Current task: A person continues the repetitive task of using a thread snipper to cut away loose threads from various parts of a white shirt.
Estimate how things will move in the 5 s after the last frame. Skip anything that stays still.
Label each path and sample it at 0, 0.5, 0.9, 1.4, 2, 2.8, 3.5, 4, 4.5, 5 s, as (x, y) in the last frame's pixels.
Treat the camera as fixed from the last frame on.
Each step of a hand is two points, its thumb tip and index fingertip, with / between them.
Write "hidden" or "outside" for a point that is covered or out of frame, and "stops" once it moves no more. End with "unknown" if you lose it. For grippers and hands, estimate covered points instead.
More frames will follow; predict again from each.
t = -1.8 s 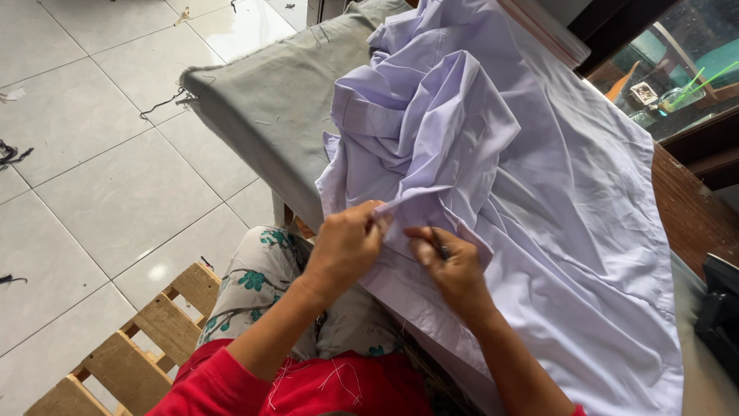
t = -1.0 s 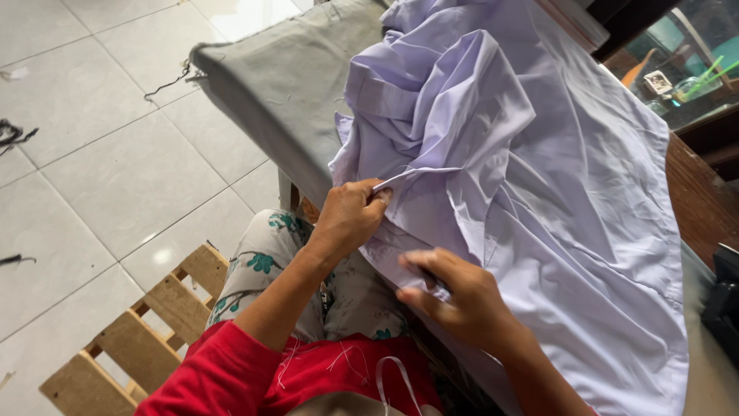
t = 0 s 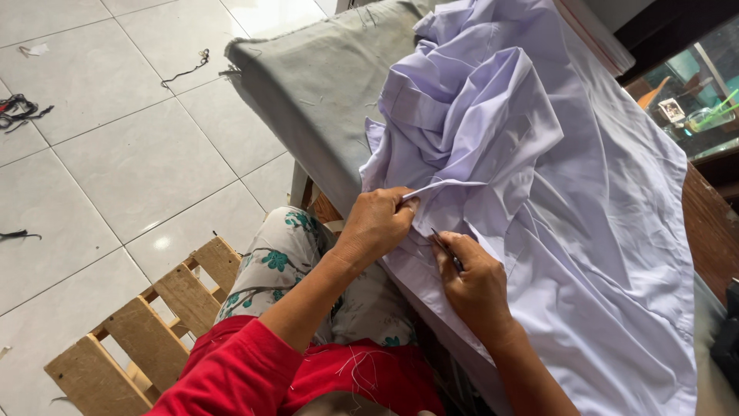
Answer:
white long-sleeved shirt: (530, 194) (536, 193) (548, 187) (539, 179) (540, 188) (539, 187) (543, 187) (544, 186) (541, 186) (537, 189)
black thread snipper: (448, 251) (479, 264) (517, 212) (502, 210) (505, 219) (513, 243) (497, 222) (498, 223) (507, 213) (474, 281)
left hand: (409, 206)/(422, 201) (421, 203)/(428, 184) (432, 214)/(439, 170) (484, 174)/(484, 179) (471, 182)/(480, 172) (481, 209)/(488, 206) (480, 185)/(485, 190) (484, 187)/(487, 191) (480, 185)/(487, 188) (471, 181)/(482, 190)
right hand: (433, 248)/(433, 238) (456, 263)/(456, 286) (496, 207)/(490, 204) (464, 205)/(485, 199) (476, 207)/(484, 193) (480, 236)/(483, 244) (492, 226)/(497, 216) (493, 227)/(496, 217) (486, 223)/(498, 206) (453, 290)/(459, 291)

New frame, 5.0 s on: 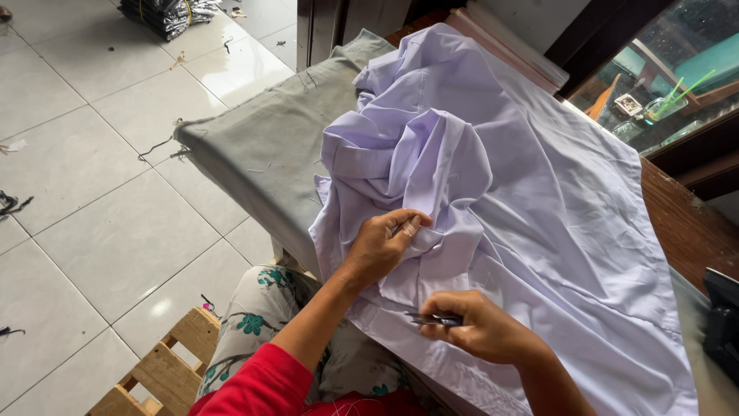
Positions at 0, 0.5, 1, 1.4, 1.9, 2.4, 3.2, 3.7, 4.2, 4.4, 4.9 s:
black thread snipper: (439, 320) (461, 262) (454, 250) (455, 250) (461, 253) (455, 254) (438, 252) (477, 243) (430, 259) (399, 281) (490, 254)
left hand: (419, 221)/(432, 228) (416, 221)/(427, 222) (416, 250)/(409, 243) (417, 241)/(414, 244) (422, 249)/(416, 245) (415, 239)/(411, 235) (417, 241)/(414, 241) (326, 277)/(318, 278) (379, 249)/(380, 233) (372, 248)/(372, 236) (414, 351)/(415, 342)
right hand: (420, 333)/(426, 332) (452, 266)/(460, 256) (437, 251)/(443, 250) (439, 250)/(446, 248) (447, 253)/(457, 244) (443, 256)/(454, 247) (435, 256)/(443, 248) (456, 242)/(458, 238) (401, 266)/(403, 273) (386, 288)/(387, 274) (472, 245)/(467, 255)

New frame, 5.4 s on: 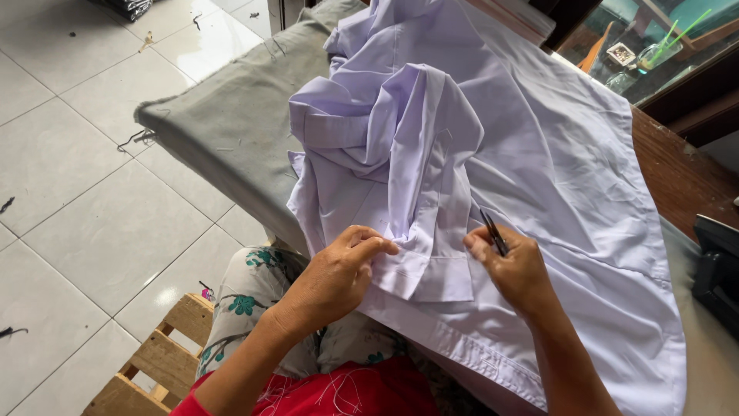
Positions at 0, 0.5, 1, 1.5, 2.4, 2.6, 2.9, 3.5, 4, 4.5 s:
black thread snipper: (495, 235) (460, 284) (467, 268) (440, 275) (444, 266) (465, 247) (415, 236) (438, 251) (458, 243) (437, 253)
left hand: (361, 267)/(394, 256) (382, 278)/(399, 251) (407, 261)/(403, 273) (405, 261)/(405, 266) (402, 261)/(400, 267) (423, 303)/(406, 318) (393, 249)/(394, 244) (398, 249)/(398, 250) (408, 259)/(405, 249) (387, 234)/(389, 241)
right hand: (467, 243)/(468, 248) (442, 291)/(431, 300) (457, 277)/(455, 267) (437, 283)/(451, 290) (437, 275)/(437, 276) (438, 251)/(441, 252) (406, 253)/(414, 236) (420, 268)/(419, 276) (438, 255)/(438, 268) (430, 263)/(426, 233)

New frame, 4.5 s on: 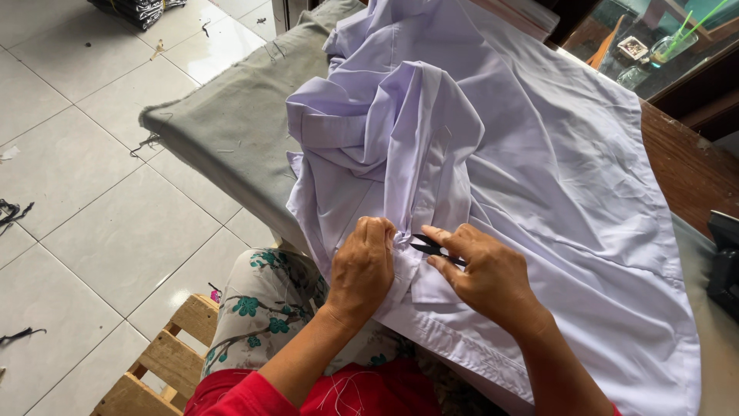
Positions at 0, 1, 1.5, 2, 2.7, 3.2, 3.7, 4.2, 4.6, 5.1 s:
black thread snipper: (436, 250) (441, 252) (436, 256) (431, 259) (450, 232) (443, 246) (451, 278) (434, 278) (460, 265) (450, 273)
left hand: (386, 231)/(388, 238) (414, 256)/(405, 238) (401, 241)/(394, 248) (402, 244)/(396, 251) (423, 269)/(411, 264) (419, 259)/(405, 272) (419, 260)/(407, 260) (415, 252)/(403, 259) (409, 263)/(413, 248) (410, 254)/(408, 267)
right hand: (429, 260)/(425, 230) (431, 270)/(421, 237) (432, 269)/(424, 249) (424, 265)/(415, 251) (453, 239)/(438, 225) (442, 255)/(429, 241) (447, 288)/(437, 262) (433, 285)/(420, 264) (452, 273)/(445, 249) (442, 281)/(435, 258)

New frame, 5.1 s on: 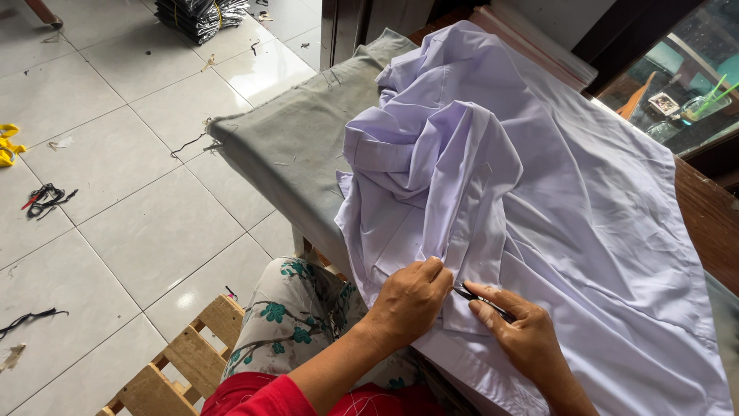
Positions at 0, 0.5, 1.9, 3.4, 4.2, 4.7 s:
black thread snipper: (480, 302) (478, 304) (546, 277) (575, 279) (536, 286) (531, 274)
left hand: (443, 278)/(440, 290) (447, 279)/(442, 285) (475, 378)/(425, 375) unknown
right hand: (472, 309)/(466, 285) (472, 312)/(467, 288) (521, 278)/(520, 267) (560, 277)/(535, 292) (511, 290)/(504, 281) (505, 284)/(500, 277)

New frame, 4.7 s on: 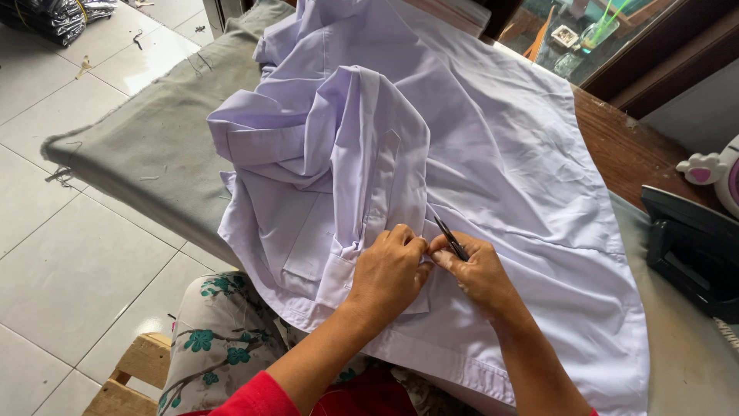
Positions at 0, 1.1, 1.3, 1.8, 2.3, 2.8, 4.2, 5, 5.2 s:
white long-sleeved shirt: (427, 190) (428, 192) (428, 190) (428, 191) (420, 191) (409, 200) (414, 192) (422, 192) (408, 183)
black thread snipper: (451, 240) (442, 261) (442, 260) (441, 261) (427, 256) (405, 263) (460, 245) (613, 294) (650, 306)
left hand: (425, 266)/(420, 254) (417, 242)/(408, 247) (418, 241)/(412, 246) (417, 243)/(414, 247) (314, 286)/(315, 275) (293, 280)/(291, 289) (341, 228)/(316, 266) (289, 217)/(293, 199) (319, 235)/(336, 189)
right hand: (429, 256)/(423, 250) (438, 269)/(438, 255) (436, 265)/(436, 255) (436, 262)/(435, 254) (409, 266)/(403, 265) (386, 270)/(382, 281) (426, 254)/(442, 265) (701, 320)/(694, 314) (624, 298)/(620, 276)

